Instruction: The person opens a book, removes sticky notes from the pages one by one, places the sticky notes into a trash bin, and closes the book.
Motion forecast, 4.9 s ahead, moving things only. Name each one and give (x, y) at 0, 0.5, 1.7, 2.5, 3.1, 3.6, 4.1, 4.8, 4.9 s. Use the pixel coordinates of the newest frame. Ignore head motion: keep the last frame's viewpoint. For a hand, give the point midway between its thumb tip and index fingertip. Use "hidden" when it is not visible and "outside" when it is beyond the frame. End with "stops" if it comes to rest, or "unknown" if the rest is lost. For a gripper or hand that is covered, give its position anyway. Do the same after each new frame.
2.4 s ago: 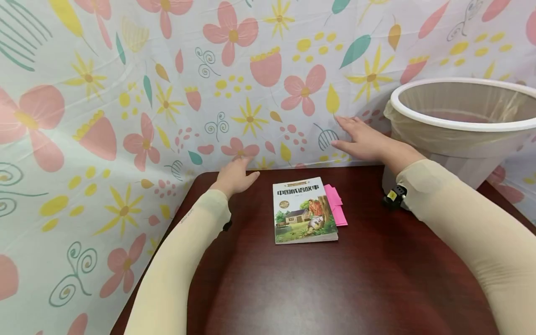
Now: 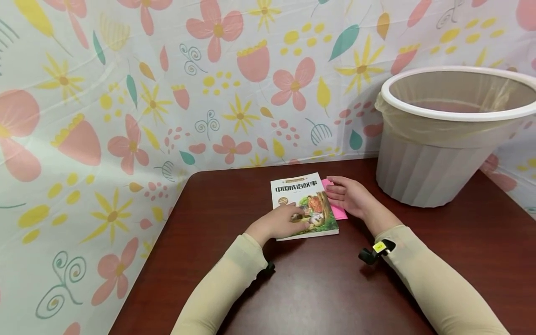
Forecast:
illustrated paperback book: (303, 207) (303, 205) (303, 204) (300, 205) (293, 206) (285, 204) (280, 204) stops
left hand: (317, 219) (315, 214) (315, 205) (308, 194) (288, 187) (270, 181) (251, 179) (232, 187) (232, 188)
right hand: (339, 177) (340, 172) (336, 173) (318, 176) (289, 178) (275, 191) (264, 207) (261, 231) (262, 233)

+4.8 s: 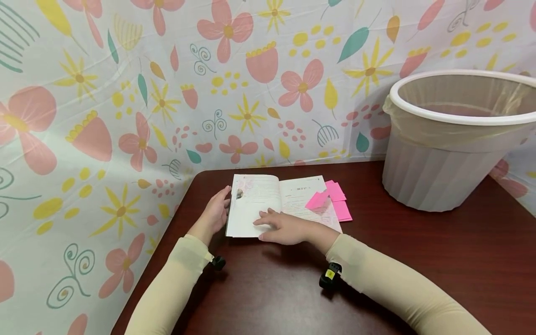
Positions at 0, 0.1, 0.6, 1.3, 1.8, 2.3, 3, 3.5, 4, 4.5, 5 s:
left hand: (238, 187) (238, 187) (244, 190) (263, 196) (278, 193) (281, 178) (314, 169) (315, 195) stops
right hand: (266, 231) (267, 233) (268, 236) (271, 236) (285, 239) (326, 203) (333, 196) (336, 203) (338, 202) (333, 196) (333, 197)

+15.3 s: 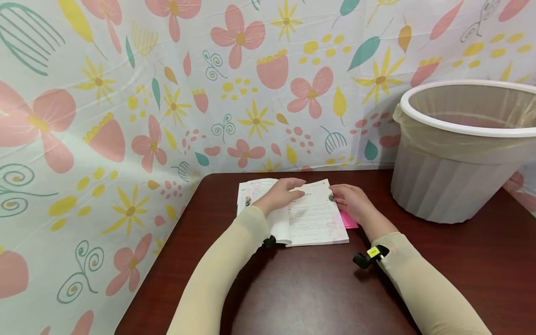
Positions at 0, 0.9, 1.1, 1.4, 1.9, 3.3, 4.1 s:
left hand: (314, 187) (285, 203) (280, 206) (272, 210) (261, 213) (259, 213) (253, 211)
right hand: (341, 187) (345, 179) (344, 178) (333, 179) (319, 177) (282, 222) (284, 237)

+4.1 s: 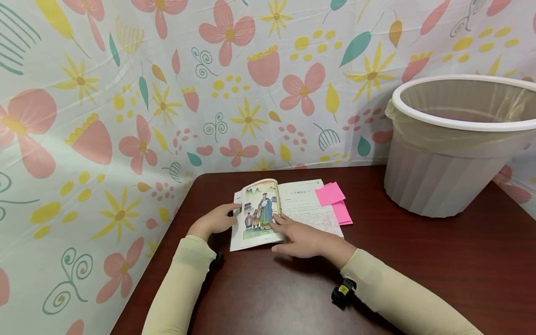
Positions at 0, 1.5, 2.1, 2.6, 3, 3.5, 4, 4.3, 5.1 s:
left hand: (248, 211) (274, 205) (286, 198) (298, 188) (313, 181) (317, 200) (317, 203) stops
right hand: (279, 236) (274, 237) (285, 227) (322, 186) (339, 183) (343, 185) (340, 189) (336, 190) (336, 192)

